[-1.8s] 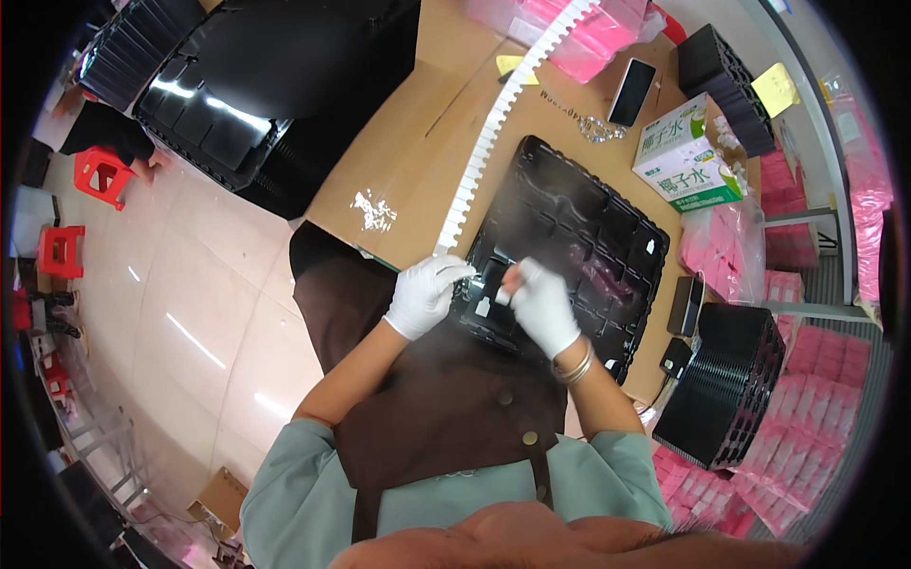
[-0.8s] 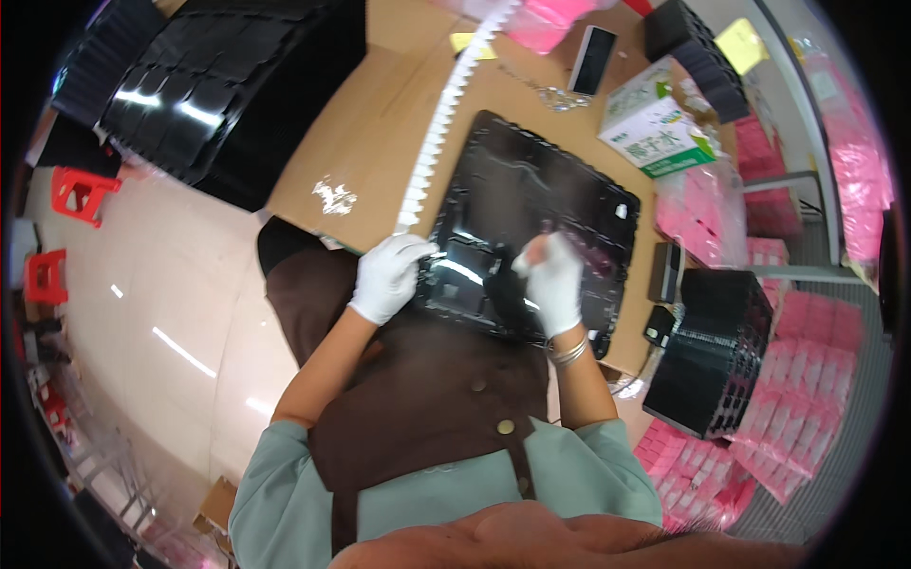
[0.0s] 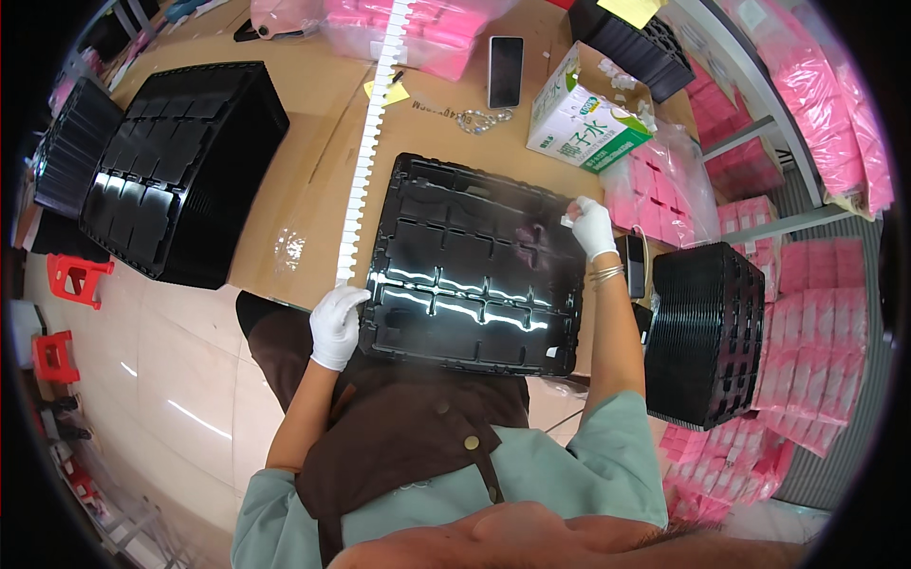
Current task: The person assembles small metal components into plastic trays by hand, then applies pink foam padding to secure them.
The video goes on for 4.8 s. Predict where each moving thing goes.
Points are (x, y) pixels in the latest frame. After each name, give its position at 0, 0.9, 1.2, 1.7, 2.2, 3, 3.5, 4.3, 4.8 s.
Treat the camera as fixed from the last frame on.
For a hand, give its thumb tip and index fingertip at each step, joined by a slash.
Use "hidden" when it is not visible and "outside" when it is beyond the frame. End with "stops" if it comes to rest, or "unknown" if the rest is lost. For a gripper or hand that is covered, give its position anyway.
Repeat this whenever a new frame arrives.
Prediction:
pink slotted foam sheet: hidden hidden hidden (661, 196) (661, 196) (638, 179) (657, 187) (482, 256) (486, 262)
small white adhesive tab: (567, 220) (551, 351) (550, 354) hidden hidden hidden hidden hidden hidden
left hand: (351, 304)/(367, 295) (342, 304)/(360, 294) (343, 299)/(359, 293) (342, 304)/(358, 294) (347, 305)/(362, 295) (314, 315)/(316, 296) (383, 296)/(413, 275) (406, 232)/(419, 236) (401, 309)/(367, 250)
right hand: (576, 216)/(570, 214) (564, 348)/(559, 342) (561, 357)/(557, 349) (654, 199)/(652, 193) (661, 110)/(666, 111) (636, 189)/(637, 186) (652, 169)/(648, 152) (563, 295)/(569, 292) (562, 309)/(559, 310)

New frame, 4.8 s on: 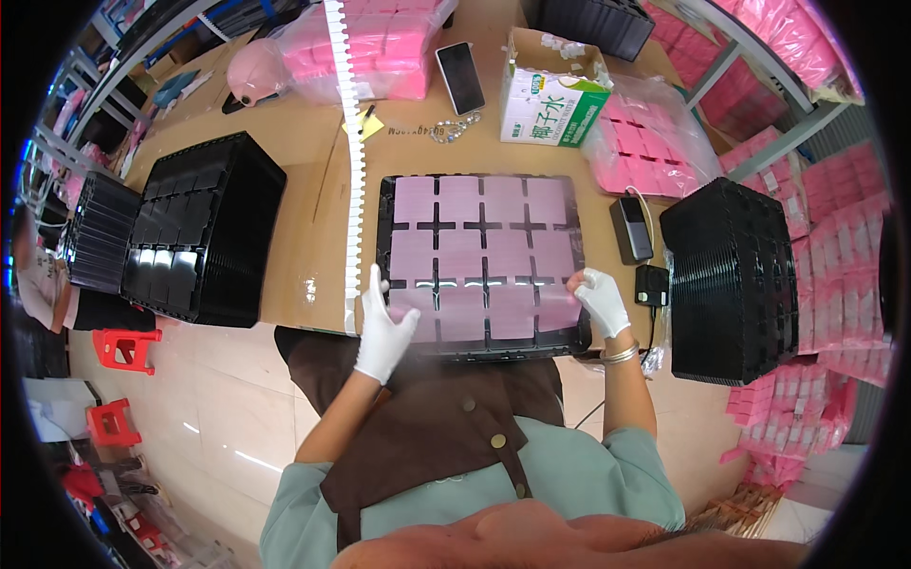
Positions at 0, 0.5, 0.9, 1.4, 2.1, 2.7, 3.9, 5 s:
black plastic tray: (483, 265) (483, 265) (483, 265) (483, 265) (483, 265) (482, 260) (102, 195) hidden
left hand: (412, 314)/(370, 268) (402, 317)/(368, 274) (436, 276)/(415, 241) (446, 222)/(420, 191) (431, 249)/(415, 220) (404, 357)/(408, 346) (121, 319)/(106, 310) (370, 313)/(343, 304)
right hand: (571, 286)/(569, 287) (569, 280)/(571, 285) (559, 253)/(580, 228) (518, 226)/(547, 194) (536, 253)/(553, 222) (566, 356)/(564, 337) (466, 309)/(465, 290) (434, 332)/(429, 324)

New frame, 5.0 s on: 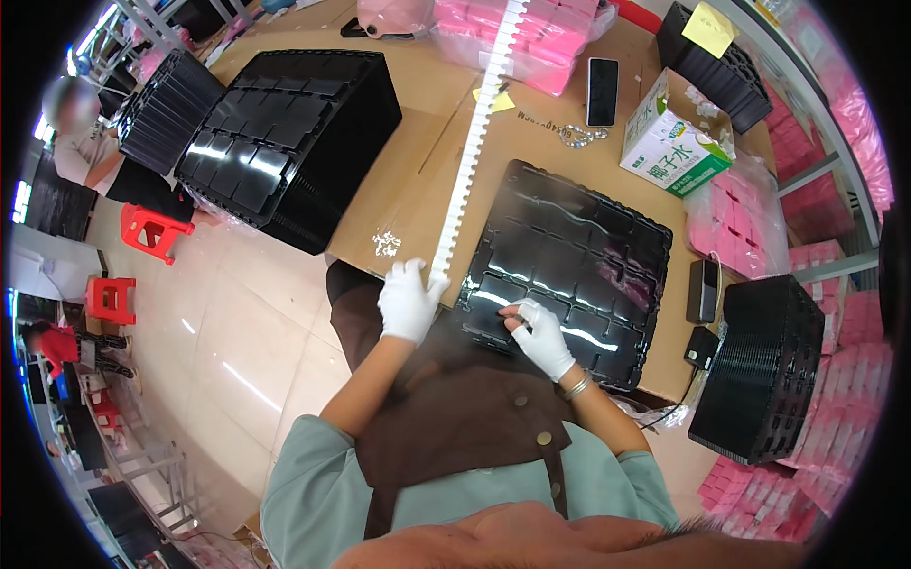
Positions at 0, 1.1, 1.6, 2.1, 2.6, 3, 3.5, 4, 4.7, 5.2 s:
long white strip of adhesive tabs: (481, 114) (468, 120) (456, 119) (459, 122) (432, 125) (481, 79) (490, 74) (516, 83) (506, 93) (510, 90)
small white adhesive tab: hidden hidden hidden (457, 283) (485, 317) stops
left hand: (447, 281)/(423, 263) (446, 248)/(453, 248) (419, 253)/(428, 256) (437, 258)/(444, 260) (421, 251)/(431, 254) (452, 264)/(459, 266) (446, 246)/(462, 249) (337, 246)/(315, 225) (135, 232)/(119, 229) (379, 287)/(375, 281)
right hand: (508, 322)/(505, 313) (478, 297)/(482, 292) (536, 182)/(544, 163) (460, 283)/(461, 281) (491, 312)/(497, 308) (468, 281)/(470, 271) (471, 278)/(473, 274) (486, 274)/(486, 270) stops

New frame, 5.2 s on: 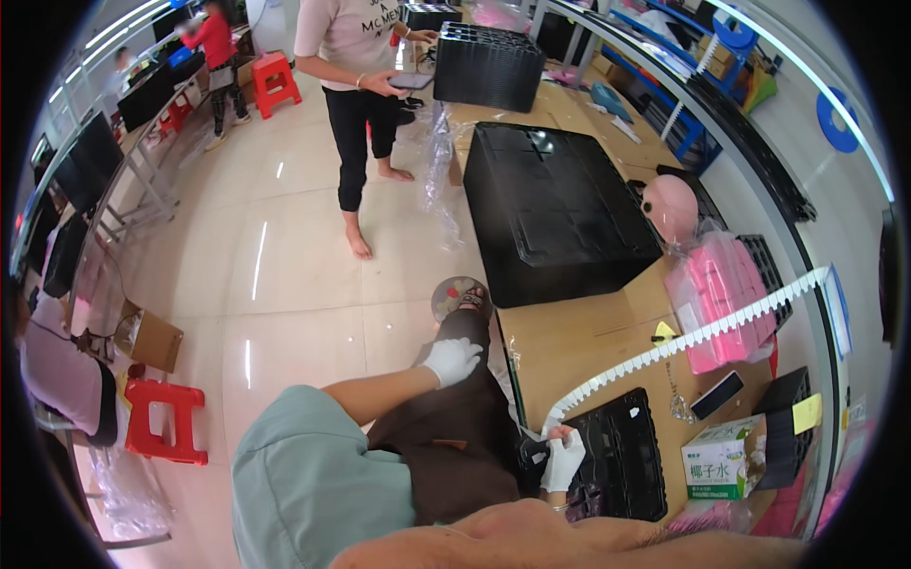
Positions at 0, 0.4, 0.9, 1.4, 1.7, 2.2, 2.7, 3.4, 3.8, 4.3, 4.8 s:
long white strip of adhesive tabs: (680, 343) (675, 339) (679, 339) (675, 339) (675, 343) (673, 341) (678, 335) (655, 317) (663, 337) (661, 350) (645, 339)
small white adhesive tab: hidden hidden hidden hidden hidden hidden hidden (647, 499) (648, 507) (666, 503) (666, 503)
left hand: (478, 360)/(477, 352) (476, 357)/(478, 349) (475, 357)/(476, 351) (476, 354)/(476, 349) (477, 355)/(478, 349) (475, 353)/(476, 349) (492, 333)/(496, 343) (556, 374)/(554, 380) (568, 400)/(564, 403) (580, 426)/(573, 433) (565, 403)/(564, 407)
right hand: (551, 432)/(553, 430) (549, 431)/(553, 430) (549, 432)/(551, 430) (548, 431)/(550, 431) (548, 431)/(551, 432) (547, 430)/(550, 430) (562, 425)/(561, 424) (644, 502)/(646, 503) (643, 506)/(665, 504) (560, 442)/(562, 437) (611, 534)/(616, 535)

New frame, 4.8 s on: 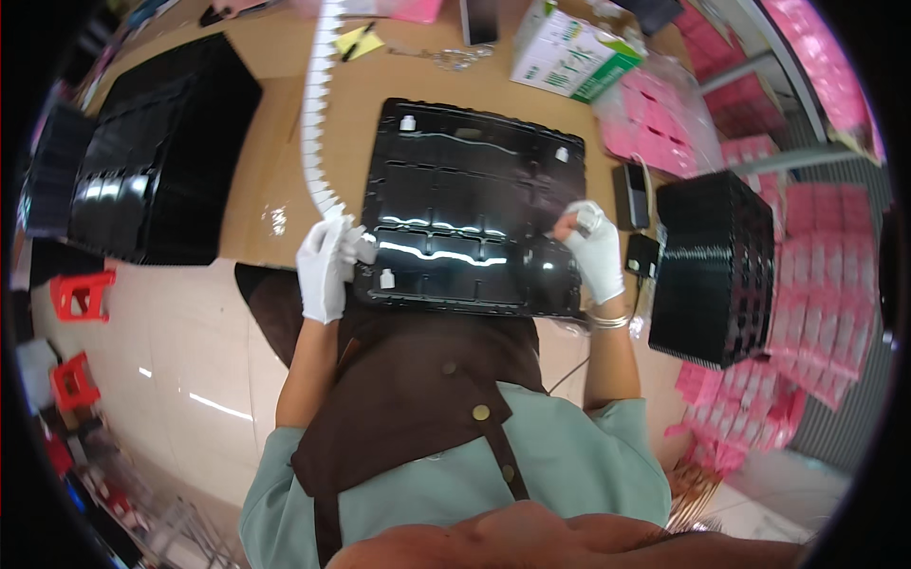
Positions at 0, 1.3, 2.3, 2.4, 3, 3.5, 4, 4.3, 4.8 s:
long white strip of adhesive tabs: (316, 85) (342, 50) (332, 48) (330, 47) (278, 57) (291, 96) (370, 22) stops
small white adhesive tab: (562, 154) (566, 157) (553, 131) (485, 125) hidden hidden hidden hidden hidden
left hand: (340, 222)/(350, 220) (361, 224)/(367, 227) (360, 225)/(367, 228) (362, 222)/(369, 225) (301, 210)/(309, 210) (314, 203)/(312, 192) (388, 240)/(380, 216) stops
right hand: (557, 234)/(562, 230) (575, 151)/(573, 149) (562, 127)/(559, 127) (501, 121)/(491, 120) (423, 122)/(425, 122) (417, 262)/(407, 263) (407, 284)/(403, 285) stops

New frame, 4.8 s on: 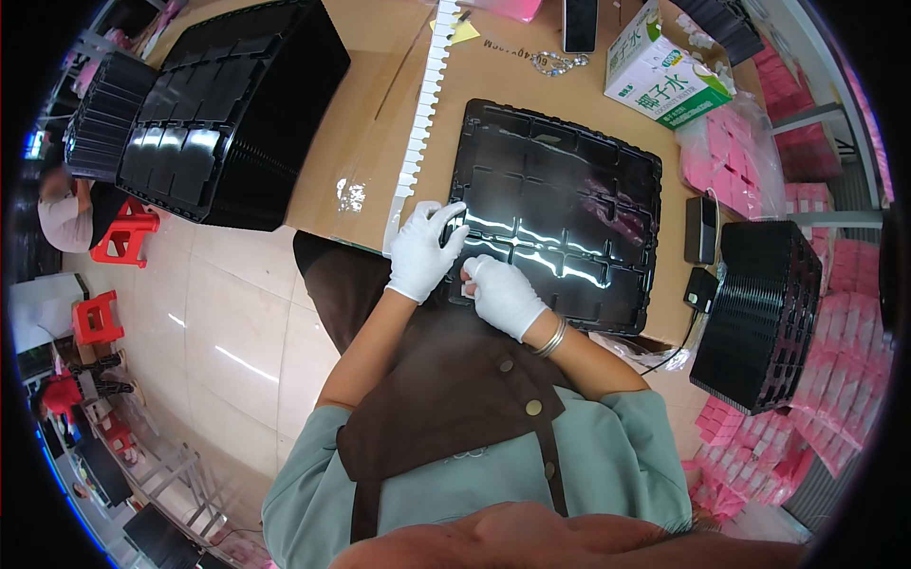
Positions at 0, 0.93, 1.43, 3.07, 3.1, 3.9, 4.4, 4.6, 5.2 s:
pink slotted foam sheet: (726, 165) (726, 165) (734, 153) (571, 215) stops
left hand: (463, 231)/(459, 208) (456, 231)/(451, 208) (452, 229)/(447, 207) (466, 261)/(437, 198) (464, 265)/(435, 202) (532, 174)/(520, 133) (508, 160)/(490, 136) (512, 162)/(498, 132) (461, 305)/(475, 272)
right hand: (475, 286)/(473, 283) (738, 133)/(737, 133) (762, 157)/(758, 156) (632, 263)/(633, 263) (632, 266)/(632, 266) (589, 197)/(621, 169) (592, 219)/(628, 189) (596, 193)/(629, 174) (612, 320)/(619, 294)

